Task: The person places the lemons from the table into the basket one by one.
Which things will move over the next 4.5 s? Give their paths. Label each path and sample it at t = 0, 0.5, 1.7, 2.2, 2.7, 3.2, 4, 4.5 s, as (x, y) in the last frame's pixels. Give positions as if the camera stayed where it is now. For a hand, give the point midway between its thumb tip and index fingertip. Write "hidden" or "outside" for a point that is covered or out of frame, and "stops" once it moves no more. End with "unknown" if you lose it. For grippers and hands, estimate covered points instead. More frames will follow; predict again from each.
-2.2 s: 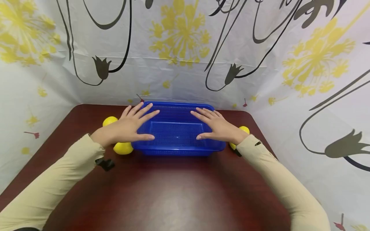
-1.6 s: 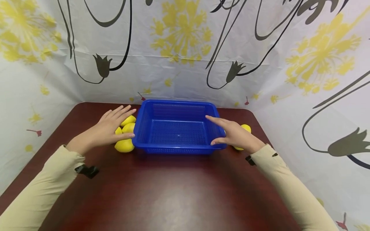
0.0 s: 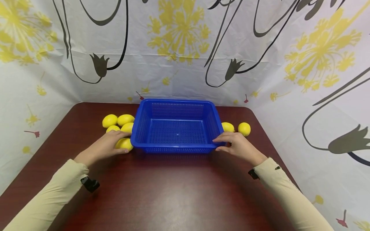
yellow lemon: (124, 145) (124, 145) (124, 145) (123, 142) (122, 134) (120, 126) (125, 112) (132, 104)
left hand: (134, 142) (133, 144) (131, 144) (130, 141) (127, 134) (125, 126) (130, 113) (137, 105)

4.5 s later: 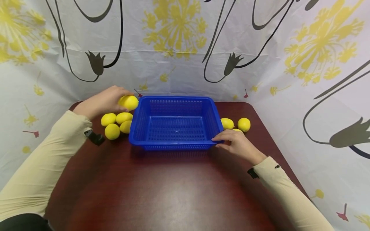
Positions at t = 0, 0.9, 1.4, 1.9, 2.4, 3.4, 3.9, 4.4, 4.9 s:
yellow lemon: (129, 103) (159, 96) (167, 94) (172, 93) (180, 94) (192, 96) (196, 98) (197, 101) (199, 104)
left hand: (135, 104) (164, 96) (172, 94) (177, 93) (185, 94) (197, 97) (201, 99) (203, 101) (204, 105)

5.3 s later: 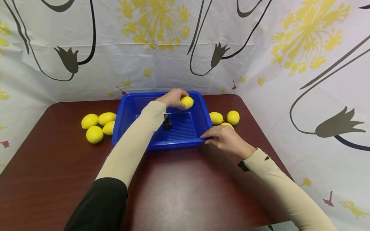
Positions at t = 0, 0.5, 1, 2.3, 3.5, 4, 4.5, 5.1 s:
yellow lemon: (186, 103) (188, 106) (188, 109) (188, 113) stops
left hand: (192, 103) (193, 106) (194, 109) (193, 113) (192, 113) (191, 108) (187, 101) (180, 100)

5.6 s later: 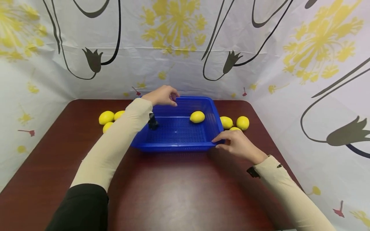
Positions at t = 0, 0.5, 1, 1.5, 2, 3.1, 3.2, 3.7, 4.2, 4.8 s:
left hand: (181, 102) (169, 100) (157, 100) (145, 101) (135, 105) (131, 117) (132, 118) (134, 121) (136, 124) (139, 127)

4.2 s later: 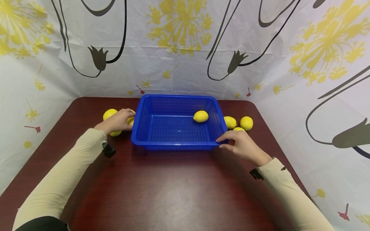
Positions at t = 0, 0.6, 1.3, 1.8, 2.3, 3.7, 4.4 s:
yellow lemon: (129, 124) (130, 125) (130, 125) (130, 122) (129, 114) (134, 101) (143, 98)
left hand: (140, 122) (143, 126) (142, 126) (140, 122) (135, 115) (141, 103) (149, 99)

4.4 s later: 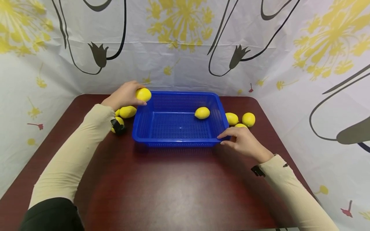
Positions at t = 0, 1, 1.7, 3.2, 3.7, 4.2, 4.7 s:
yellow lemon: (143, 95) (167, 92) (177, 94) (191, 96) (191, 100) (190, 105) (191, 107)
left hand: (150, 96) (173, 94) (183, 96) (197, 98) (197, 101) (195, 106) (195, 108)

